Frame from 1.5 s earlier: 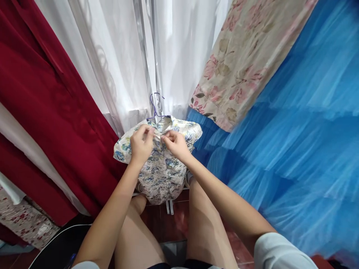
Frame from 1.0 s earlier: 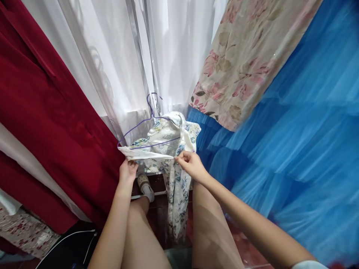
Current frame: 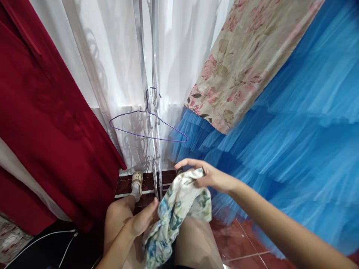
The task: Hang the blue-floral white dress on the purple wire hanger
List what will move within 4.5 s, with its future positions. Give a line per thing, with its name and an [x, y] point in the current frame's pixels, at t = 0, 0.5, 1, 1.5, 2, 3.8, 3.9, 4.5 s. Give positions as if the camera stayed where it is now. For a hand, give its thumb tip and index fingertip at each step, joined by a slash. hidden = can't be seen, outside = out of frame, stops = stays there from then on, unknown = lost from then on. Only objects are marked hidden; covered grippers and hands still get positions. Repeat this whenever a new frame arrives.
blue-floral white dress: [177, 209] [176, 168] [156, 162] [152, 155] [157, 161] [158, 179] [157, 172] [156, 175]
left hand: [162, 200]/[176, 210] [159, 172]/[165, 170] [127, 166]/[131, 164] [100, 131]/[105, 127] [123, 119]/[127, 121] [143, 177]/[142, 172] [142, 183]/[139, 178] [145, 202]/[132, 192]
right hand: [196, 189]/[177, 170] [184, 124]/[183, 118] [162, 121]/[164, 126] [166, 121]/[165, 125] [193, 128]/[184, 139] [190, 147]/[183, 128] [183, 168]/[170, 164] [167, 192]/[171, 205]

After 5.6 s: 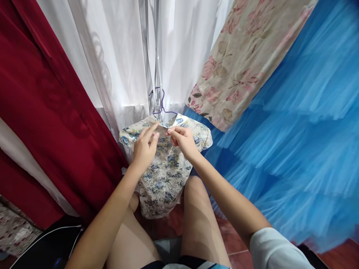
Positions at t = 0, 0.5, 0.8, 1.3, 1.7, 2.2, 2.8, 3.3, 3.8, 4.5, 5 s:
blue-floral white dress: [164, 164] [165, 153] [174, 158] [189, 155] [195, 187] [198, 195] [180, 209] [165, 192] [170, 180] [165, 156] [166, 162]
left hand: [160, 138]/[162, 130] [122, 115]/[123, 116] [126, 143]/[128, 144] [184, 156]/[185, 158] [194, 178]/[195, 177] [172, 176]/[172, 178] [127, 177]/[133, 178] [122, 150]/[125, 152] [123, 158]/[126, 158] [128, 129]/[129, 130] unknown
right hand: [169, 130]/[169, 137] [171, 145]/[171, 151] [181, 153]/[180, 158] [184, 181]/[178, 165] [204, 196]/[190, 190] [218, 197]/[214, 206] [208, 209]/[206, 210] [196, 195]/[195, 199] [203, 155]/[199, 161] unknown

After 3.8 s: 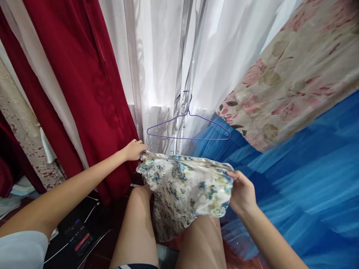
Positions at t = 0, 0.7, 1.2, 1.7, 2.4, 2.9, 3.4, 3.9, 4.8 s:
blue-floral white dress: [181, 188] [180, 161] [180, 168] [180, 176] hidden hidden hidden [166, 172] [167, 175]
purple wire hanger: [188, 114] [188, 114] [188, 114] [188, 114] hidden hidden [179, 115] stops
left hand: [141, 153]/[143, 154] [151, 127]/[151, 129] unknown

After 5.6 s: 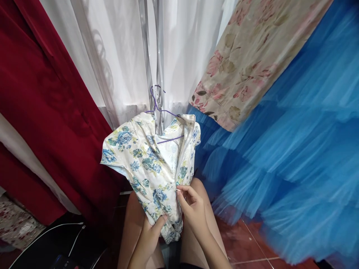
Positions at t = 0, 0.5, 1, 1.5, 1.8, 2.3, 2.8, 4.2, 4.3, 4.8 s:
blue-floral white dress: [154, 173] [153, 170] [158, 165] [160, 161] [159, 158] [163, 155] [156, 157] [199, 188] [199, 178] [154, 165]
left hand: [166, 215]/[162, 202] [145, 208]/[139, 202] [170, 202]/[171, 206] [176, 212]/[175, 220] [161, 182]/[163, 180] [158, 121]/[159, 123] [97, 126]/[100, 126] [184, 195]/[183, 194] [176, 188]/[176, 190] [118, 155]/[120, 158]
right hand: [179, 192]/[177, 190] [184, 194]/[182, 193] [175, 198]/[172, 199] [163, 120]/[163, 123] [167, 131]/[164, 133] [165, 133]/[161, 133] [163, 160]/[163, 163] [206, 140]/[205, 141] [205, 129]/[204, 129] [166, 118]/[168, 123]

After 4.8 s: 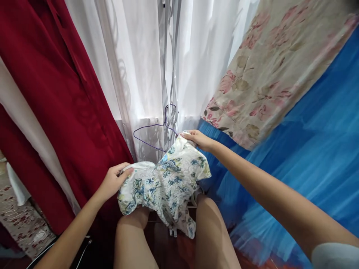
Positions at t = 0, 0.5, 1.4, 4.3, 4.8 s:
blue-floral white dress: [168, 183] [169, 168] [178, 182] hidden hidden
right hand: [181, 136]/[182, 139] [184, 135]/[181, 135] [218, 126]/[213, 131] [230, 226]/[226, 206] [235, 227]/[224, 208]

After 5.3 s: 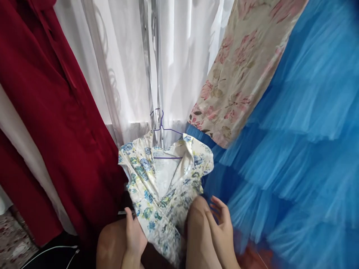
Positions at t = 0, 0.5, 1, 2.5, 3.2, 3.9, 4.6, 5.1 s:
blue-floral white dress: [163, 191] [157, 180] [160, 186] [162, 184] [165, 168] [179, 178] [184, 216] [179, 212]
left hand: [140, 200]/[144, 195] [160, 220]/[158, 212] [160, 232]/[160, 221] [165, 210]/[169, 206] [125, 134]/[127, 135] [155, 168]/[155, 171] [181, 194]/[184, 180] [137, 207]/[138, 209]
right hand: [207, 208]/[211, 199] [167, 191]/[165, 186] [174, 205]/[177, 216] [163, 147]/[165, 153] [169, 160]/[173, 167] [192, 185]/[194, 190] [185, 198]/[183, 196] [194, 179]/[194, 186]

